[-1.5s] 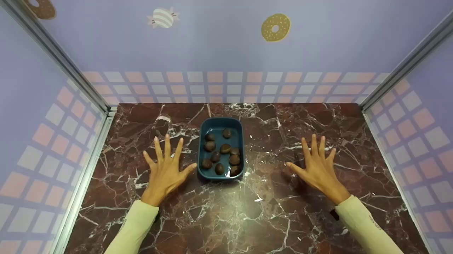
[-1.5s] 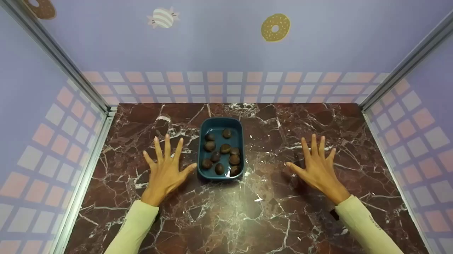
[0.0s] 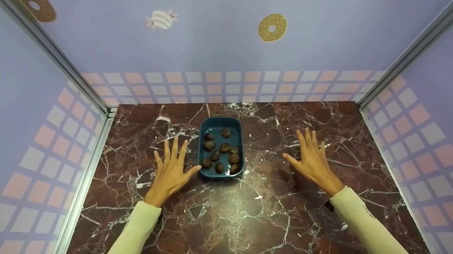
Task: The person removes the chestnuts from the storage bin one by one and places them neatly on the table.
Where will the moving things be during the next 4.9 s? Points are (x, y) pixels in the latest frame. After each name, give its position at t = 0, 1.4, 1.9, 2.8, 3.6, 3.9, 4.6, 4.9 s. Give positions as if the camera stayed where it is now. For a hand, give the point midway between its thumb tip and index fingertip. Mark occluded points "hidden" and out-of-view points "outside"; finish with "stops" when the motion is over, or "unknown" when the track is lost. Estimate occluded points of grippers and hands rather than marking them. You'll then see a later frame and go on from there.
left hand: (191, 150) (201, 156) (202, 157) stops
right hand: (288, 139) (262, 145) (251, 147) (231, 146) (216, 152) (215, 153) (213, 153) (217, 151)

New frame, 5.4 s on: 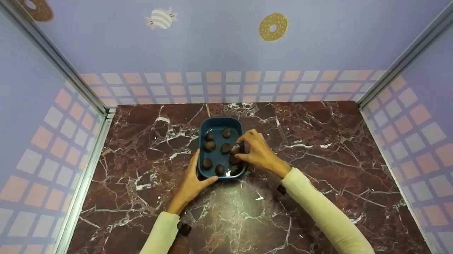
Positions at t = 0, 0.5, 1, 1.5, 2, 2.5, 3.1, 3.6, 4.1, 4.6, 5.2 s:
dark brown chestnut: (235, 149) (251, 146) (261, 147) (265, 146) stops
right hand: (234, 147) (250, 146) (260, 146) (264, 145) (266, 144) (267, 143) (264, 140) (249, 141) (235, 146) (226, 145) (223, 144)

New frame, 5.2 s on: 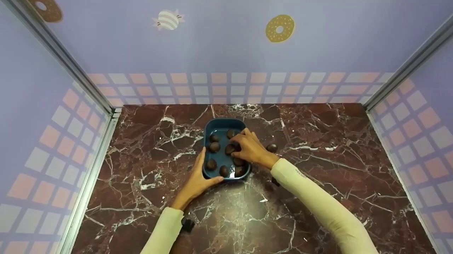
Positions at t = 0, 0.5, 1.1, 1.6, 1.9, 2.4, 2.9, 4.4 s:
brown chestnut: (230, 149) (230, 148) (241, 144) (258, 140) (272, 141) (289, 146) (294, 151) (287, 149)
right hand: (227, 145) (227, 146) (237, 141) (256, 138) (269, 139) (287, 144) (291, 149) (284, 146)

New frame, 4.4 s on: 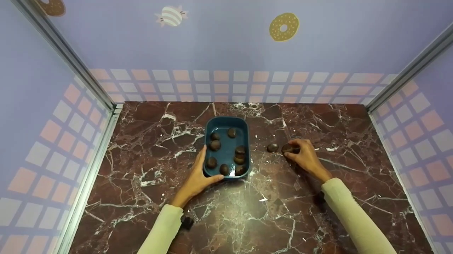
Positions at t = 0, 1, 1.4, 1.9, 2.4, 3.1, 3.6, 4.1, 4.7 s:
brown chestnut: (224, 169) (224, 169) (224, 169) (224, 169) (224, 169) (224, 169) (227, 164) (246, 149) (277, 143)
right hand: (285, 145) (273, 140) (258, 145) (240, 154) (228, 162) (220, 167) (225, 161) (245, 148) (274, 142)

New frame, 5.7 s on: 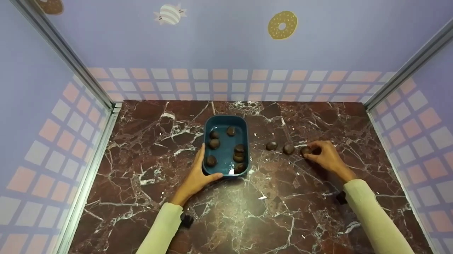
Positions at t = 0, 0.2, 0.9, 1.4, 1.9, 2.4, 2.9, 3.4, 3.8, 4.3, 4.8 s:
brown chestnut: (239, 148) (239, 148) (239, 148) (239, 148) (239, 148) (239, 148) (239, 148) (240, 147) (239, 146) (245, 144) (267, 148)
right hand: (303, 148) (303, 149) (300, 139) (272, 141) (249, 145) (237, 147) (235, 152) (237, 147) (237, 145) (240, 143) (262, 149)

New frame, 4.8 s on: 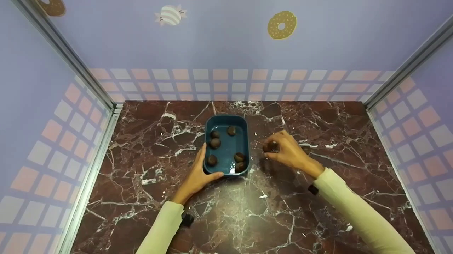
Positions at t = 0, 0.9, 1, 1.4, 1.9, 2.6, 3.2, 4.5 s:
brown chestnut: (268, 147) (274, 158) (274, 158) (276, 157) (273, 155) (271, 156) hidden hidden
right hand: (262, 148) (271, 156) (271, 156) (274, 155) (272, 154) (268, 148) (245, 147) (237, 155)

